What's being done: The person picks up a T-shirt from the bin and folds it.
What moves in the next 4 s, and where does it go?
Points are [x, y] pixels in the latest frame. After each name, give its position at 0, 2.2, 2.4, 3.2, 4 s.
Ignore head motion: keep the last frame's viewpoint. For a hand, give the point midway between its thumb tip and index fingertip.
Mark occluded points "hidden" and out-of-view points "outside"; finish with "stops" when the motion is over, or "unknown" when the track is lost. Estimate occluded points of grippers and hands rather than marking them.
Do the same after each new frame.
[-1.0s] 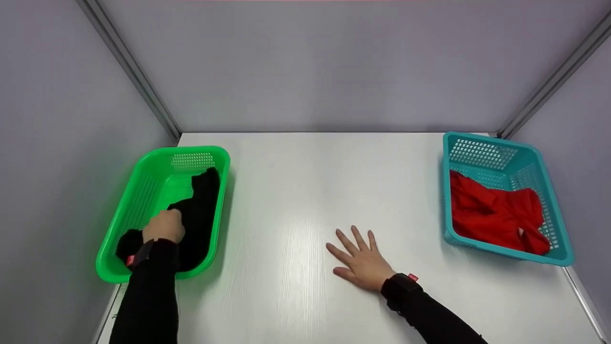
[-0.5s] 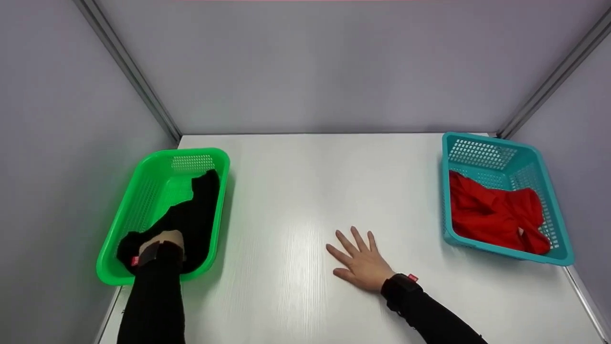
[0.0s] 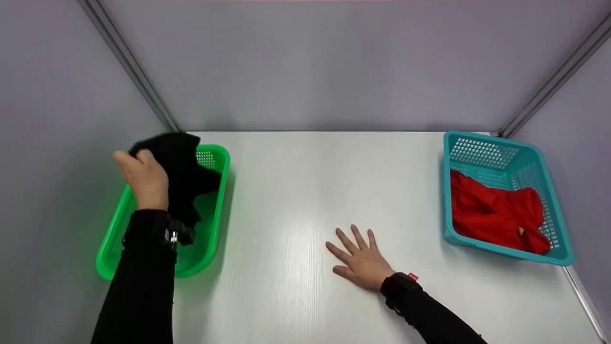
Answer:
black T-shirt: hidden [344, 210] [342, 212] [357, 205] [329, 208]
right hand: [329, 257] [347, 224] unknown

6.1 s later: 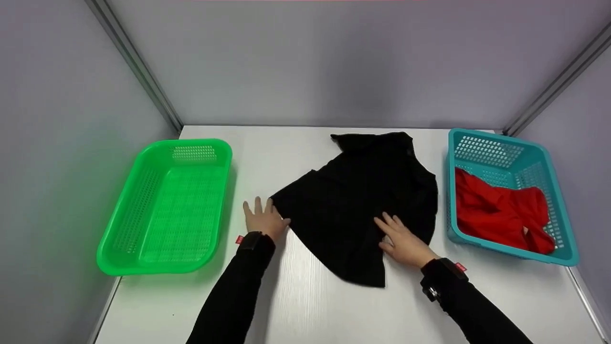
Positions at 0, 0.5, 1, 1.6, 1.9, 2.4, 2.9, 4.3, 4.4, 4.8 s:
black T-shirt: [363, 203] [361, 198] [339, 180] [333, 175] [333, 182] [334, 188] [336, 190] [341, 187] [341, 190] [343, 195]
left hand: [285, 215] [350, 254] [285, 222] [277, 221] [262, 226] [254, 227] [252, 226] [245, 223] [244, 226] [248, 215]
right hand: [378, 229] [370, 229] [373, 228] [386, 238] [409, 239] [418, 264] [430, 247] [448, 231] [449, 234] [439, 212]

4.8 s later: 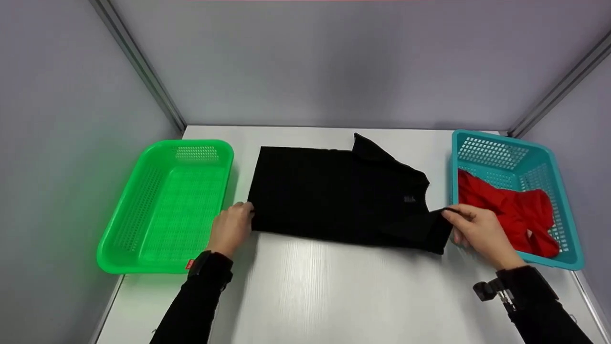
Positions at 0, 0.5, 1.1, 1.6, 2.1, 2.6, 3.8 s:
black T-shirt: [344, 197] [343, 194] [342, 193] [342, 193] [342, 218] [342, 220] [339, 232]
left hand: [249, 216] [250, 198] [252, 188] [275, 222] [268, 240] [273, 225] [271, 225]
right hand: [441, 214] [428, 180] [423, 177] [396, 222] [399, 230] [394, 224] [382, 221]

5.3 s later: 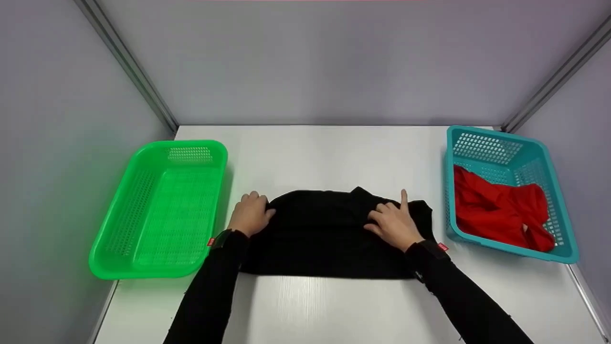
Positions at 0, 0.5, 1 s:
black T-shirt: [334, 234] [337, 228] [342, 210]
left hand: [266, 209] [258, 186] [249, 165]
right hand: [368, 221] [395, 175] [428, 145]

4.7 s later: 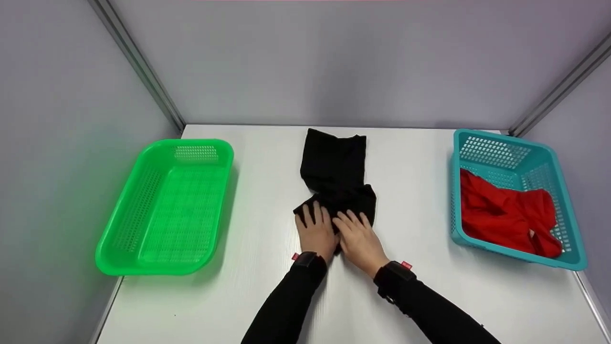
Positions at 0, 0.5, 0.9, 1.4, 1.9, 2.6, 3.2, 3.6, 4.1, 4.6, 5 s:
black T-shirt: [337, 185] [339, 177] [338, 180] [336, 185] [333, 187] [332, 182] [336, 208] [335, 206] [335, 204] stops
left hand: [332, 219] [321, 217] [318, 225] [311, 238] [320, 241] [310, 232] [311, 231] [311, 201] [308, 189] [309, 208] [306, 247]
right hand: [336, 227] [344, 217] [346, 228] [351, 244] [349, 248] [364, 238] [359, 248] [357, 207] [358, 196] [357, 211] [359, 248]

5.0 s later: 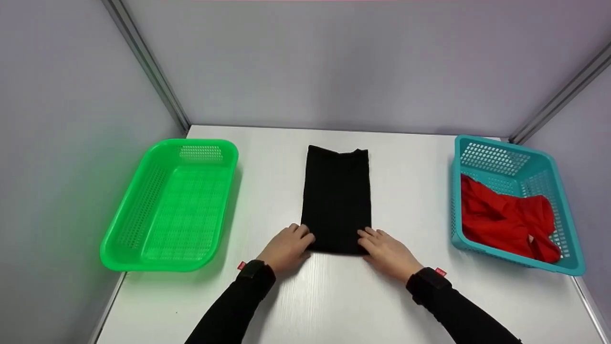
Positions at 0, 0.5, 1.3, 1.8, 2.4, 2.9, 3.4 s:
black T-shirt: [337, 203] [336, 198] [339, 232] [339, 228] [338, 228] stops
left hand: [308, 247] [303, 234] [303, 207] [305, 196] [301, 245] [297, 258] [303, 216]
right hand: [360, 249] [368, 233] [370, 208] [375, 200] [372, 250] [374, 263] [368, 219]

